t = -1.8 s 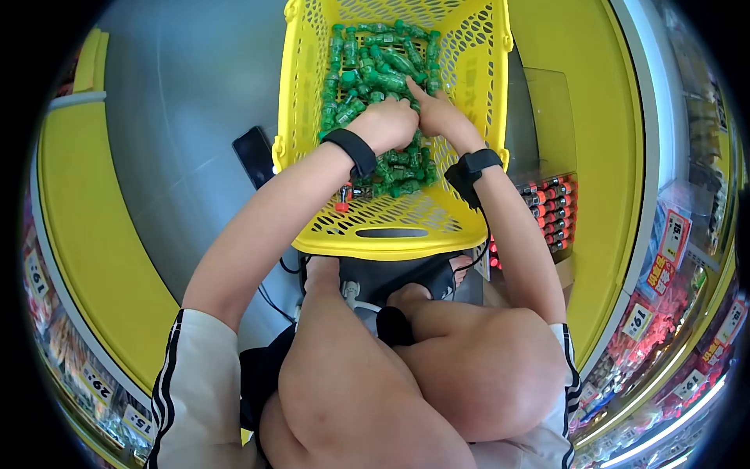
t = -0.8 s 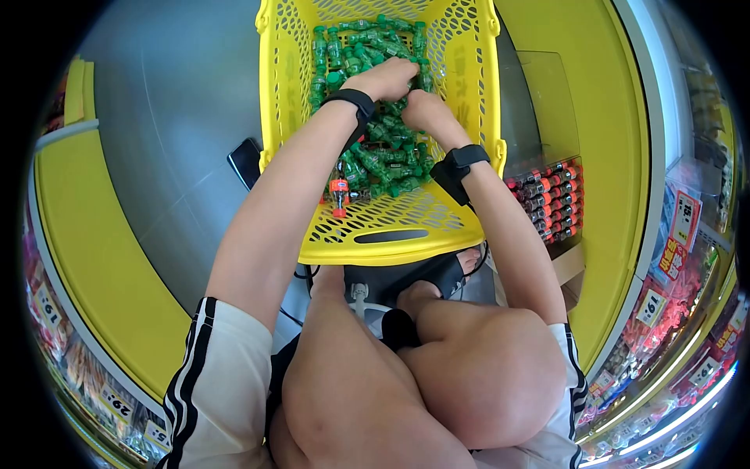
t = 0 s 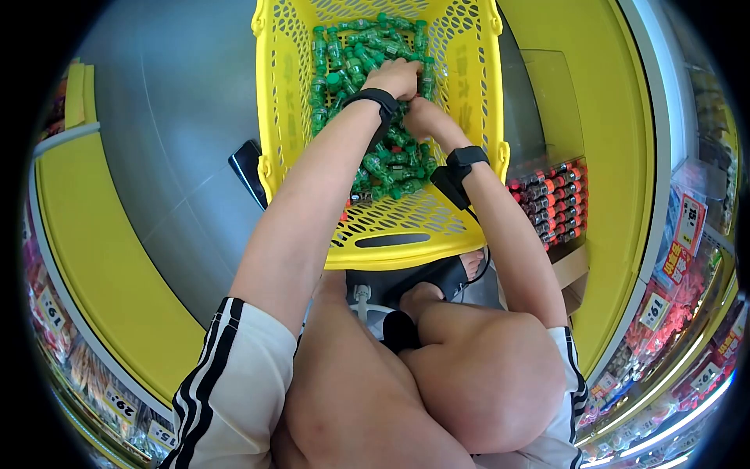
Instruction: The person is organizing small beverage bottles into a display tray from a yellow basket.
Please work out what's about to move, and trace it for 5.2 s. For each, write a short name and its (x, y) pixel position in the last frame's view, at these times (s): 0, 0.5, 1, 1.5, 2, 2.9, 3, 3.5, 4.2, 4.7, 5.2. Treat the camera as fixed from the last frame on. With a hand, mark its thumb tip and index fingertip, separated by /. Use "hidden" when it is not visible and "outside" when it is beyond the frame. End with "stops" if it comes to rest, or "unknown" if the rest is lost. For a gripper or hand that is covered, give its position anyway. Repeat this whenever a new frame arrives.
small cola bottle with red cap: hidden (408, 101) (394, 175) (388, 192) (388, 192) (388, 192) (388, 192) (388, 192) (388, 192) (388, 192) (392, 188)
left hand: (402, 89)/(410, 67) (417, 79)/(408, 66) (374, 171)/(376, 159) (371, 153)/(382, 148) (376, 143)/(380, 142) (375, 144)/(371, 148) (371, 144)/(368, 147) (387, 143)/(382, 143) (372, 157)/(390, 144) (378, 146)/(379, 147) (359, 148)/(382, 144)
right hand: (408, 118)/(408, 112) (411, 112)/(411, 114) (435, 176)/(408, 182) (424, 154)/(406, 147) (430, 151)/(422, 149) (420, 140)/(418, 137) (419, 140)/(417, 138) (413, 144)/(410, 137) (409, 165)/(419, 159) (424, 159)/(422, 155) (415, 179)/(400, 176)

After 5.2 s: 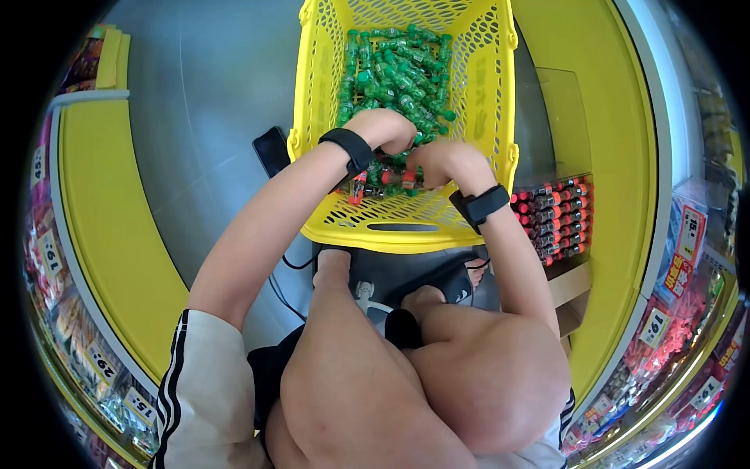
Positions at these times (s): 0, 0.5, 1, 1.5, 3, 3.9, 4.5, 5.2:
left hand: (380, 143)/(401, 144) (370, 135)/(378, 133) (358, 132)/(361, 127) (359, 128)/(365, 124) (366, 138)/(365, 135) (388, 144)/(372, 131) (408, 117)/(384, 122) (416, 161)/(400, 155)
right hand: (429, 178)/(415, 175) (437, 156)/(426, 152) (405, 150)/(397, 150) (401, 147)/(394, 141) (384, 145)/(383, 115) (384, 150)/(378, 113) (393, 131)/(397, 103) (402, 173)/(402, 139)

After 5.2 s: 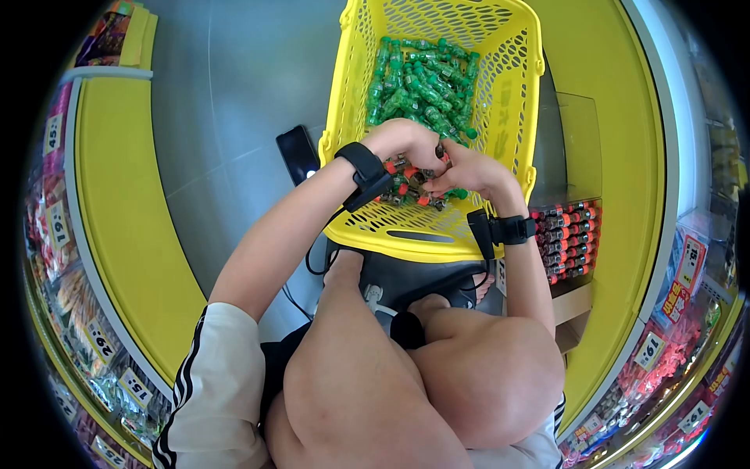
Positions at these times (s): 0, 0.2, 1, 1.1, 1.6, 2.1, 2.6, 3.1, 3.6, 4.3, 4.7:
small cola bottle with red cap: hidden hidden hidden hidden hidden hidden hidden hidden (439, 157) (445, 161) (491, 189)
left hand: (438, 174)/(422, 166) (433, 185)/(418, 175) (413, 164)/(412, 149) (414, 161)/(415, 147) (415, 149)/(412, 148) (412, 152)/(409, 160) (406, 160)/(401, 157) (412, 147)/(411, 146) (410, 155)/(410, 144) (448, 141)/(428, 137) (500, 163)/(476, 151)
right hand: (424, 185)/(425, 151) (429, 193)/(431, 184) (450, 157)/(450, 146) (452, 152)/(450, 143) (444, 149)/(451, 152) (432, 150)/(446, 149) (440, 157)/(447, 149) (432, 154)/(447, 140) (438, 174)/(444, 148) (448, 170)/(455, 152) (491, 204)/(499, 175)

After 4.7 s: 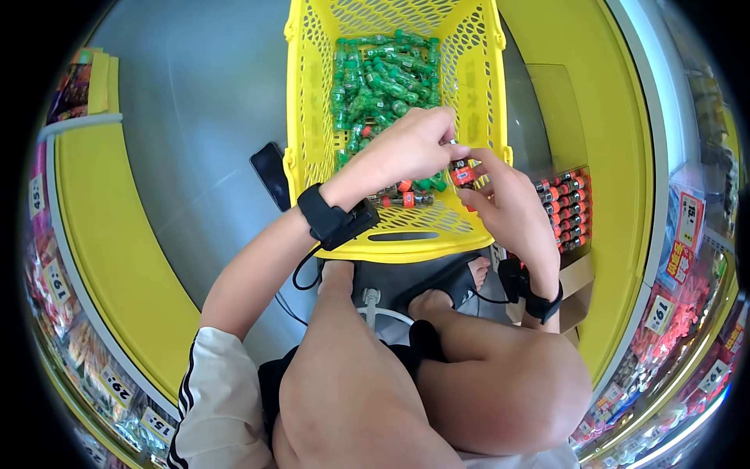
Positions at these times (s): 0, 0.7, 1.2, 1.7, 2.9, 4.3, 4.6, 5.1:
small cola bottle with red cap: (463, 176) (543, 220) (567, 235) (584, 189) (580, 179) stops
left hand: (468, 148)/(441, 140) (546, 213)/(533, 194) (563, 238)/(567, 220) (577, 201)/(572, 189) (569, 183)/(572, 167) (569, 185)/(574, 172) stops
right hand: (465, 192)/(469, 160) (546, 229)/(545, 212) (571, 236)/(573, 224) (594, 179)/(594, 177) (594, 177)/(597, 173) (584, 174)/(590, 171) stops

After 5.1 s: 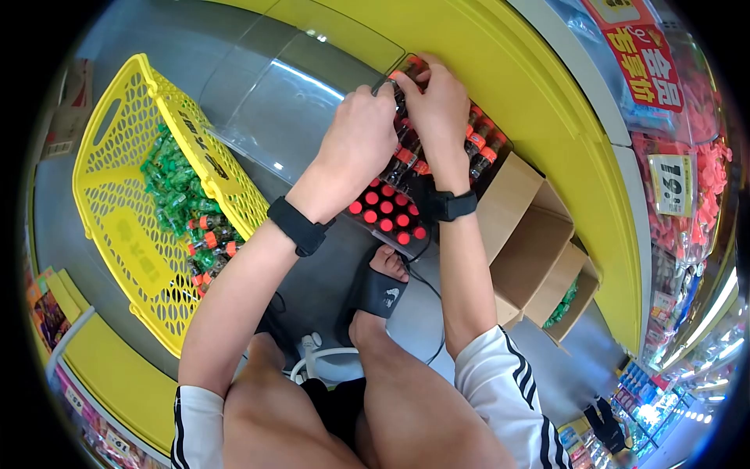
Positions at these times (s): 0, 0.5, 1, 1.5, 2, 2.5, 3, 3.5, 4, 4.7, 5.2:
left hand: (381, 109)/(385, 83) (388, 110)/(389, 91) (382, 107)/(387, 78) (380, 105)/(390, 77) (379, 110)/(389, 83) (383, 118)/(387, 98) (303, 166)/(299, 144) (178, 226)/(176, 225) (188, 259)/(186, 259) (204, 279)/(207, 259) (212, 299)/(206, 267)
right hand: (399, 77)/(419, 59) (399, 86)/(420, 52) (415, 92)/(419, 56) (409, 95)/(414, 55) (411, 80)/(418, 53) (403, 77)/(414, 59) (311, 109)/(299, 100) (194, 234)/(189, 225) (215, 269)/(205, 255) (232, 271)/(221, 250) (233, 259)/(219, 246)

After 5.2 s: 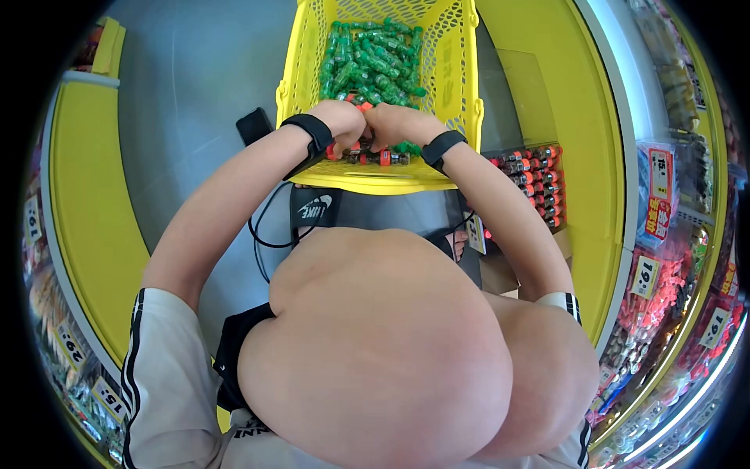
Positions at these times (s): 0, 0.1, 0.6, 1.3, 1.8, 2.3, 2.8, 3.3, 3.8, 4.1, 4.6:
small cola bottle with red cap: (366, 136) (366, 135) (390, 108) (507, 139) (541, 182) (559, 171) stops
left hand: (333, 161)/(341, 135) (334, 161)/(343, 135) (374, 105)/(366, 87) (510, 128)/(514, 110) (539, 175)/(547, 156) (564, 177)/(563, 169) (551, 175)/(556, 167) (541, 170)/(556, 162) (547, 172)/(561, 163) stops
right hand: (375, 151)/(368, 132) (374, 152)/(364, 135) (410, 116)/(407, 99) (505, 163)/(505, 153) (520, 192)/(528, 176) (548, 175)/(556, 172) (549, 171)/(564, 168) (546, 168)/(561, 165) (544, 170)/(563, 163) (558, 184)/(573, 183) (554, 221)/(564, 215)

